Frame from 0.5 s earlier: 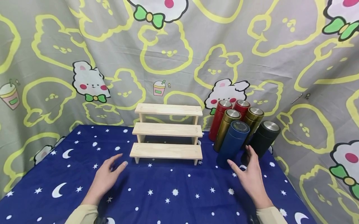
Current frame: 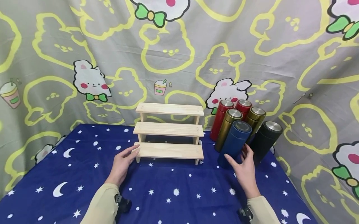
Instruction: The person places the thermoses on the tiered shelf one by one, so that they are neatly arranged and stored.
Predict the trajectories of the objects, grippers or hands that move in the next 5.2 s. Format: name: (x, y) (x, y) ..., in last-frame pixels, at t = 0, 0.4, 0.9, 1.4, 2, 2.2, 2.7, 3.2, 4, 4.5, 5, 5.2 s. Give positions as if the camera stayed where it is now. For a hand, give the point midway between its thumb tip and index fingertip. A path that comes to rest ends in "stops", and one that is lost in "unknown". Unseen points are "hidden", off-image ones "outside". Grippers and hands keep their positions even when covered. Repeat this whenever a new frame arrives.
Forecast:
blue thermos: (234, 144) (234, 144) (234, 144) (228, 137) (211, 120) (205, 116) (194, 109) (184, 100) (171, 90) (163, 82) (155, 79) (154, 80)
right hand: (238, 149) (234, 148) (234, 148) (228, 139) (211, 124) (205, 120) (194, 111) (184, 102) (170, 92) (162, 85) (155, 81) (154, 81)

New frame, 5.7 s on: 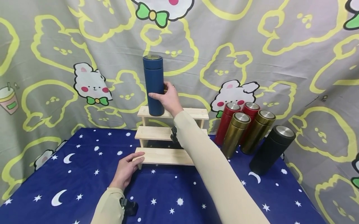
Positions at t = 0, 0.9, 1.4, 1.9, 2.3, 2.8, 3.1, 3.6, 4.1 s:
right hand: (155, 87) (177, 93) (196, 110) (220, 125) (240, 139) (250, 150) (256, 155) (277, 162) (283, 157)

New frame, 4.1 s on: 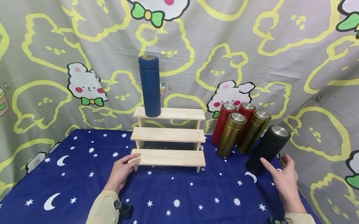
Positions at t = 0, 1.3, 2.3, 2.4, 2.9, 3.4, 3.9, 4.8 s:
black thermos: (268, 149) (268, 150) (263, 150) (262, 150) (251, 147) (239, 140) (227, 134) (212, 122)
right hand: (278, 157) (265, 154) (261, 154) (260, 153) (251, 151) (238, 145) (227, 138) (212, 127)

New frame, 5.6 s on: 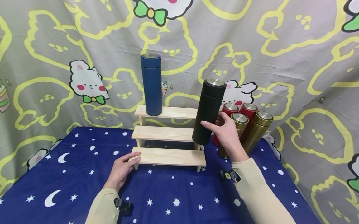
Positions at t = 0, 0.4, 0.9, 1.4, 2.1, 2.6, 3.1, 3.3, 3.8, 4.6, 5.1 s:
black thermos: (209, 112) (206, 106) (203, 95) (202, 84) (201, 85) (201, 88) stops
right hand: (208, 116) (206, 109) (202, 99) (200, 89) (199, 88) (200, 91) (203, 93) (206, 95) (211, 101) (233, 122) (251, 133)

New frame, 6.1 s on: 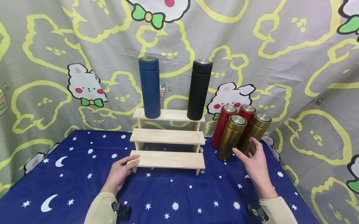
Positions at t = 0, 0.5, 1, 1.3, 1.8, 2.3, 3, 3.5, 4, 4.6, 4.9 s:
right hand: (245, 143) (243, 140) (239, 138) (236, 138) (234, 138) (233, 138) (234, 139) (235, 139) (235, 139) (232, 137) (230, 136)

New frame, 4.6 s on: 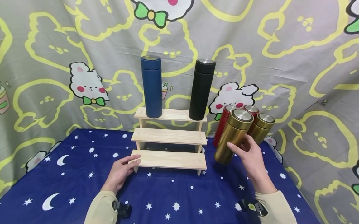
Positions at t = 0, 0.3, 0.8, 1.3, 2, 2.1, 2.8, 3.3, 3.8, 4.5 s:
gold thermos: (233, 137) (231, 136) (225, 132) (215, 129) (201, 125) (200, 124) (187, 121) (176, 119) (172, 116) (154, 113)
right hand: (235, 138) (233, 137) (225, 134) (216, 131) (202, 126) (201, 125) (189, 121) (177, 120) (172, 117) (156, 113)

